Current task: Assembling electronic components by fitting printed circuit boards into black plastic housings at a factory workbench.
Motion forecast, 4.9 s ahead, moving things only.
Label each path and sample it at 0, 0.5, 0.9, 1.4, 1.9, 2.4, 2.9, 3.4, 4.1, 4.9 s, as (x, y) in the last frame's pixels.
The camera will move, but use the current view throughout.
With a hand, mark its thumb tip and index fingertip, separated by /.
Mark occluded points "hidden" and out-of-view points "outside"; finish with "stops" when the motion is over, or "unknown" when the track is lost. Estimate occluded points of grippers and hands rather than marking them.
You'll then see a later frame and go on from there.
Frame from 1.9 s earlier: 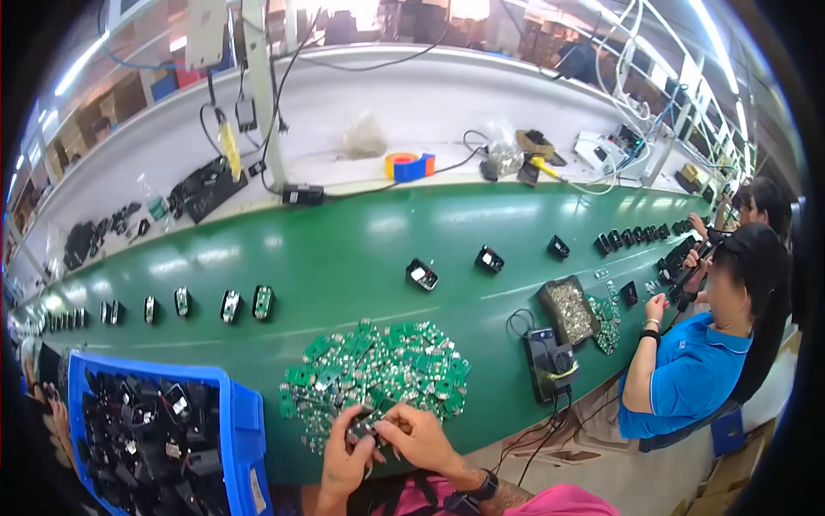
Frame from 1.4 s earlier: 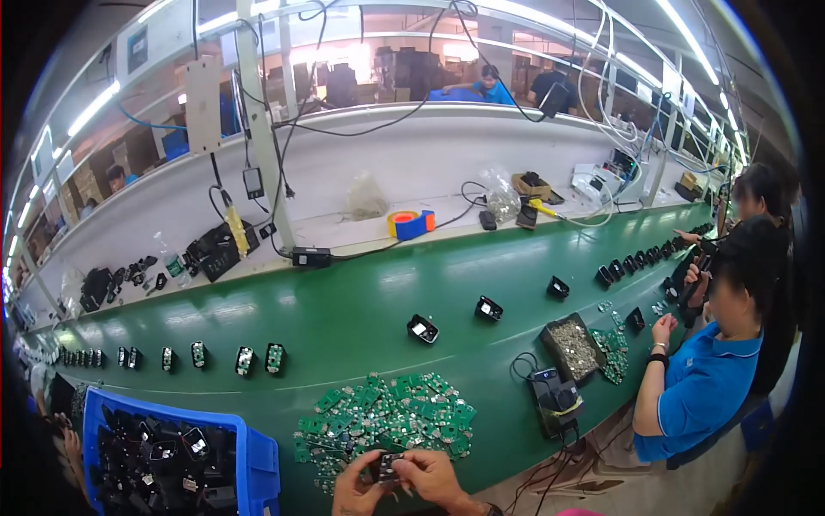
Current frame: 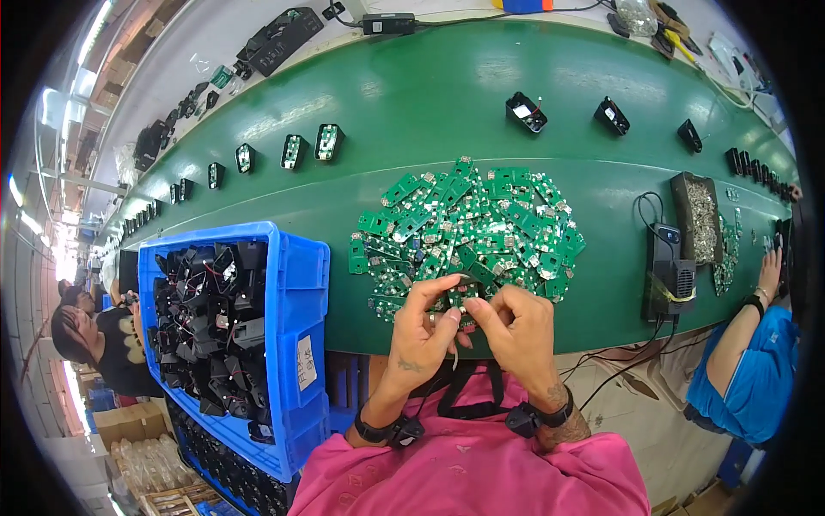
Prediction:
black plastic housing: (462, 304) (463, 297) (460, 298) (458, 258) (386, 133) (333, 149) stops
green circuit board: (463, 307) (463, 299) (460, 300) (458, 258) (386, 132) (333, 148) stops
black plastic housing: (526, 112) (526, 112) (526, 112) (526, 112) (526, 112) (459, 167) (394, 330) (422, 335) (399, 339) (435, 320)
green circuit board: hidden hidden hidden hidden hidden hidden hidden (483, 143) (485, 301) (509, 285)
left hand: (455, 313)/(452, 278) (461, 309)/(454, 279) (456, 312)/(453, 282) (451, 268)/(442, 235) (380, 130)/(375, 130) (477, 265)/(422, 204) (444, 348)/(394, 301) (451, 359)/(444, 303) (393, 368)/(431, 293) (483, 352)/(446, 272)
right hand: (476, 305)/(491, 313) (475, 299)/(472, 267) (472, 299)/(470, 272) (480, 278)/(488, 243) (520, 177)/(540, 158) (482, 195)/(498, 184) (455, 256)/(476, 263) (485, 130)/(493, 132) (477, 301)/(475, 290) (498, 276)/(499, 299)

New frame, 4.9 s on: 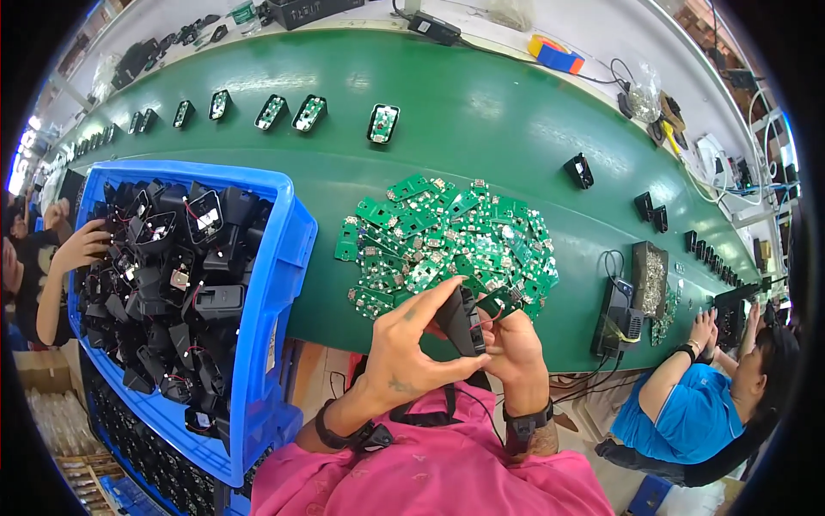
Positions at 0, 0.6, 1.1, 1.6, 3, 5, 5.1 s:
black plastic housing: (462, 321) (460, 305) (461, 295) (465, 295) (479, 303) (475, 288) (477, 291)
green circuit board: (498, 302) (478, 319) (459, 308) (465, 313) (477, 325) stops
left hand: (478, 359)/(460, 277) (474, 345)/(454, 269) (452, 323)/(449, 272) (455, 328)/(454, 279) (460, 343)/(477, 292) (460, 322)/(480, 293) (457, 315)/(483, 291)
right hand: (488, 292)/(487, 313) (494, 296)/(486, 322) (487, 320)/(479, 307) (477, 324)/(477, 318) (483, 343)/(484, 342) (482, 316)/(488, 329) (477, 320)/(486, 332)

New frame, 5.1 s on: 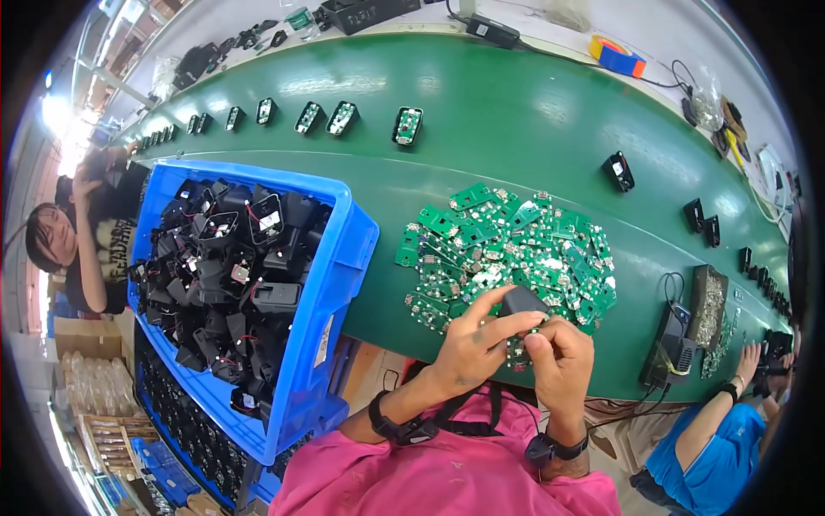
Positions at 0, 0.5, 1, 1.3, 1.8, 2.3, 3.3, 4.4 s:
black plastic housing: (523, 310) (524, 309) (520, 313) (518, 309) (523, 303) (464, 128) (425, 127) (425, 127)
green circuit board: (520, 346) (523, 321) (520, 315) (518, 310) (523, 303) (465, 126) (424, 126) (424, 126)
black plastic housing: (619, 172) (619, 172) (619, 172) (619, 172) (619, 172) (619, 172) (543, 331) (383, 375)
left hand: (507, 329)/(533, 308) (497, 319)/(504, 276) (499, 320)/(505, 286) (498, 314)/(503, 283) (503, 309)/(511, 279) (453, 118)/(453, 101) (556, 361)/(549, 290) (421, 394)/(399, 348)
right hand: (525, 336)/(533, 350) (525, 328)/(526, 343) (526, 317)/(529, 312) (520, 317)/(527, 281) (522, 304)/(527, 275) (550, 309)/(554, 288) (541, 355)/(558, 327) (444, 332)/(426, 309)

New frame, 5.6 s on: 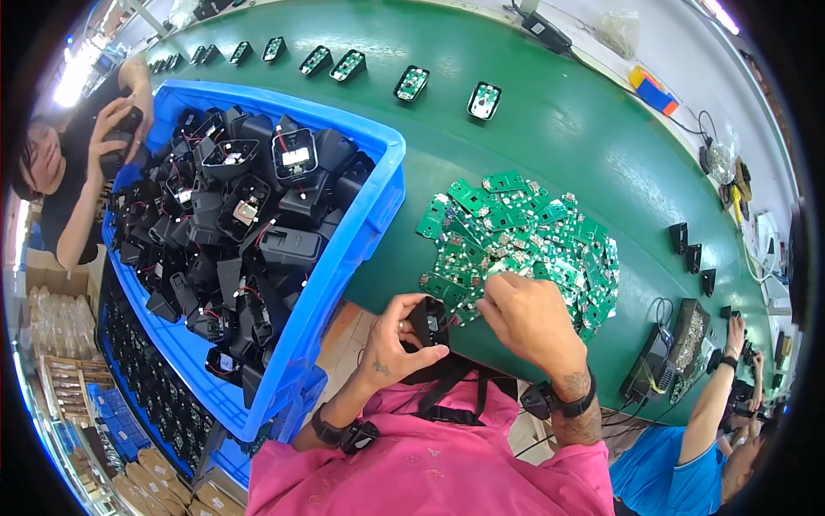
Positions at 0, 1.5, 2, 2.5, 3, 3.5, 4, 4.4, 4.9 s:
black plastic housing: (429, 324) (464, 307) (496, 298) (510, 306) (512, 300) (528, 313) (521, 292) (526, 311) (527, 306)
green circuit board: hidden (507, 305) (488, 309) (496, 319) (508, 320) (516, 328) (522, 308) (532, 316) (523, 326)
left hand: (444, 353)/(427, 300) (476, 323)/(456, 296) (479, 325)/(480, 274) (491, 328)/(496, 278) (486, 331)/(494, 269) (494, 342)/(524, 285) (508, 324)/(516, 270) (518, 330)/(537, 287) (512, 318)/(542, 286)
right hand: (485, 307)/(500, 299) (512, 326)/(514, 314) (507, 334)/(506, 316) (502, 331)/(496, 322) (511, 336)/(515, 334) (514, 345)/(514, 344) (533, 320)/(531, 325) (537, 322)/(538, 325) (525, 335)/(530, 355)

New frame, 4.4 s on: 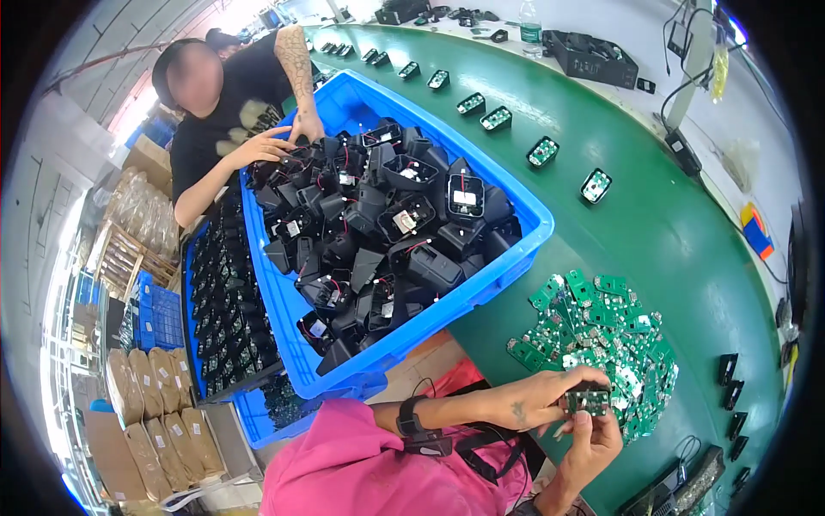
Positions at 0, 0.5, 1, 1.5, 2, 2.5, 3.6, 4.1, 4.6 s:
black plastic housing: (586, 395) (587, 395) (599, 391) (598, 397) (614, 382) (618, 211) (643, 212) stops
green circuit board: (588, 402) (575, 412) (598, 399) (597, 399) (613, 383) (619, 211) (643, 211) stops
black plastic housing: (728, 369) (728, 369) (728, 369) (728, 369) (728, 369) (728, 369) (575, 392) (572, 383) (611, 384)
green circuit board: hidden hidden hidden hidden hidden hidden hidden (662, 315) (644, 401)
left hand: (571, 411)/(602, 380) (571, 399)/(606, 380) (551, 403)/(586, 377) (559, 399)/(580, 368) (573, 380)/(597, 350) (598, 195)/(601, 194) (560, 426)/(579, 366) (553, 415)/(571, 360) (610, 423)/(616, 355)
right hand: (588, 411)/(588, 414) (574, 418)/(570, 437) (574, 405)/(574, 413) (574, 402)/(586, 384) (583, 390)/(603, 367) (643, 405)/(653, 394) (600, 402)/(604, 392) (675, 309)/(677, 307) (651, 389)/(640, 372)

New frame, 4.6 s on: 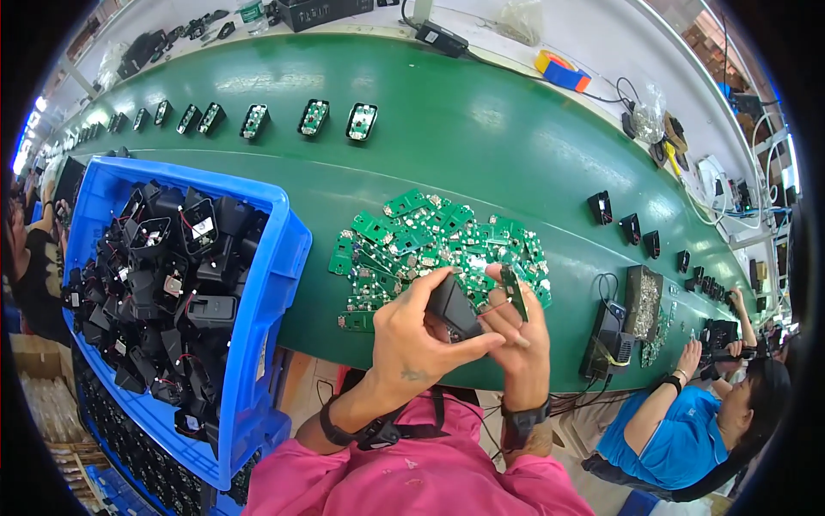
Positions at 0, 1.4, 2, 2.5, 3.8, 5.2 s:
black plastic housing: (455, 307) (466, 328) (456, 323) stops
green circuit board: (513, 292) (463, 340) (456, 330) (453, 330) (465, 342) (465, 354)
left hand: (488, 336)/(446, 273) (462, 348)/(471, 303) (453, 341)/(458, 300) (454, 340)/(455, 302) (457, 351)/(474, 311) (455, 348)/(466, 315)
right hand: (513, 276)/(489, 269) (474, 324)/(491, 280) (472, 343)/(458, 332) (478, 340)/(462, 335) (477, 356)/(480, 352) (476, 347)/(478, 364)

